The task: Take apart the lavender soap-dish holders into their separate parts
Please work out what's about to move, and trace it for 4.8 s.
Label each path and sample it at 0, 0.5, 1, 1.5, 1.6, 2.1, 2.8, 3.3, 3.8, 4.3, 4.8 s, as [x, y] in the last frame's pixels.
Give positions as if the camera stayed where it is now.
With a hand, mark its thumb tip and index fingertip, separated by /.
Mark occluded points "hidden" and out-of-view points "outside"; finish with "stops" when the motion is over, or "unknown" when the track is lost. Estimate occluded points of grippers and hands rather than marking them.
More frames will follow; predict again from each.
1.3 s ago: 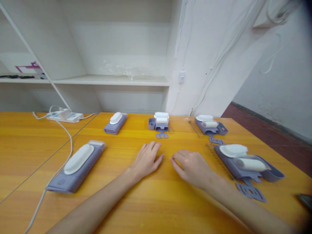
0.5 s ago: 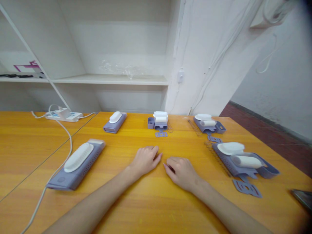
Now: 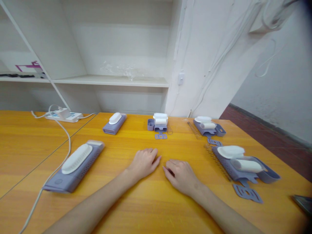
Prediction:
lavender holder body: [78, 168] [78, 168] [88, 160] [124, 147] [122, 147] [168, 185] [152, 144] [156, 150] [157, 148] stops
white oval brush: [77, 159] [77, 159] [88, 152] [124, 140] [123, 140] [165, 179] [153, 140] [155, 143] [156, 141] stops
clear plastic cap: [95, 143] [95, 143] hidden hidden hidden [144, 180] [161, 163] [170, 154] [172, 147] stops
small white lint roller: [95, 144] [95, 144] hidden hidden hidden [145, 179] [160, 162] [169, 153] [171, 147] stops
left hand: [159, 157]/[155, 158] [140, 149]/[134, 148] [137, 150]/[127, 139] [155, 162]/[149, 154] [152, 159]/[146, 150] [144, 217]/[159, 198] [175, 172]/[180, 146] [157, 152]/[154, 130] [155, 154]/[151, 137] stops
right hand: [166, 168]/[167, 172] [166, 167]/[169, 173] [166, 168]/[168, 172] [167, 168]/[168, 172] [167, 167]/[168, 173] [197, 148]/[188, 153] [181, 149]/[177, 151] [174, 150]/[173, 145] [167, 158]/[168, 136] [166, 157]/[166, 133] [167, 158]/[165, 136]

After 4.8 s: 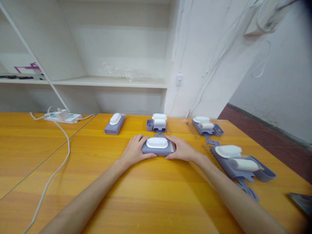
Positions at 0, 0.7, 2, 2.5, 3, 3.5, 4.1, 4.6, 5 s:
lavender holder body: [157, 149] [156, 148] [154, 148] [153, 148] [154, 147] [153, 148] [151, 150] [151, 153] [151, 155]
white oval brush: [157, 142] [156, 141] [154, 140] [154, 140] [155, 141] [154, 142] [152, 144] [152, 147] [153, 149]
small white lint roller: [172, 147] [170, 145] [168, 145] [168, 145] [168, 145] [169, 144] [168, 149] [169, 153] [169, 156]
left hand: [155, 156]/[151, 139] [153, 155]/[150, 138] [151, 153]/[149, 137] [152, 153]/[148, 137] [152, 154]/[148, 137] [150, 155]/[147, 137] [147, 157]/[145, 137] [146, 159]/[146, 139] [146, 162]/[147, 140]
right hand: [167, 159]/[164, 136] [171, 155]/[172, 138] [162, 167]/[166, 173] [162, 165]/[166, 171] [163, 164]/[166, 169] [166, 158]/[168, 152] [162, 159]/[170, 141] [161, 163]/[166, 144] [160, 168]/[168, 150]

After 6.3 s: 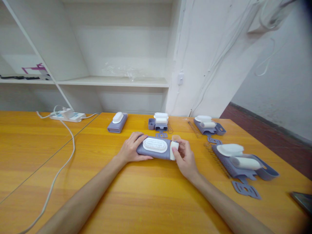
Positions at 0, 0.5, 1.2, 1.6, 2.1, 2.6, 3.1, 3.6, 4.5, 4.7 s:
small white lint roller: [174, 150] [183, 142] [176, 143] [175, 142] [175, 142] [175, 142] [175, 142] [176, 138] stops
right hand: [173, 149]/[176, 143] [182, 144]/[184, 134] [178, 142]/[181, 145] [177, 143]/[179, 146] [177, 144]/[179, 146] [175, 144]/[179, 146] [175, 146]/[177, 144] [172, 148]/[174, 144] [167, 156]/[166, 143] [170, 157]/[166, 143]

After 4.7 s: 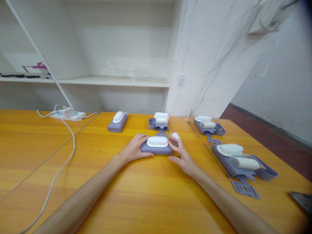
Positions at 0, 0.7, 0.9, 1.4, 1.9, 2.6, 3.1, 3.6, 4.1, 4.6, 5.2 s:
left hand: [153, 156]/[152, 138] [154, 155]/[153, 137] [155, 155]/[154, 138] [154, 154]/[152, 139] [152, 154]/[151, 139] [149, 152]/[150, 142] [149, 151]/[150, 143] [148, 149]/[149, 143] [150, 151]/[149, 143] [150, 147]/[150, 138] [155, 149]/[153, 138]
right hand: [170, 156]/[166, 142] [174, 155]/[168, 140] [170, 152]/[168, 139] [165, 152]/[168, 138] [162, 156]/[169, 140] [164, 166]/[168, 151] [167, 160]/[170, 152] [170, 155]/[170, 153] [172, 154]/[168, 150] [166, 151]/[173, 136] [160, 157]/[167, 137]

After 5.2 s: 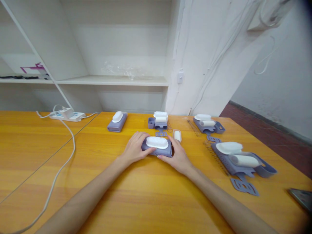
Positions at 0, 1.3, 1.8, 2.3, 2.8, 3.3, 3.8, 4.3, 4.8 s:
white oval brush: [157, 142] [150, 141] [150, 140] [147, 141] [154, 142] stops
left hand: [155, 148]/[152, 137] [167, 139]/[164, 139] [168, 142]/[168, 141] [165, 140]/[165, 138] [154, 142]/[151, 135] [153, 151]/[148, 135] [152, 151]/[149, 136] [153, 151]/[149, 137] [157, 145]/[156, 135]

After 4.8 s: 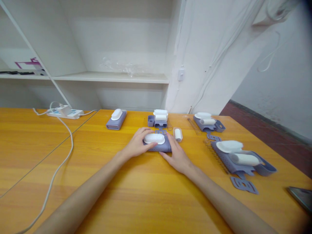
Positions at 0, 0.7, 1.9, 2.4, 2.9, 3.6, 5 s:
white oval brush: [154, 138] [153, 133] [161, 135] [187, 138] stops
left hand: [156, 143]/[155, 133] [155, 136]/[154, 128] [149, 152]/[147, 133] [149, 152]/[147, 134] [150, 152]/[148, 134] [150, 152]/[148, 134] [155, 139]/[156, 136]
right hand: [162, 152]/[166, 133] [161, 152]/[167, 132] [161, 139]/[160, 129] [186, 139]/[187, 133] [165, 157]/[167, 162] [166, 159]/[168, 164] [161, 145]/[160, 139]

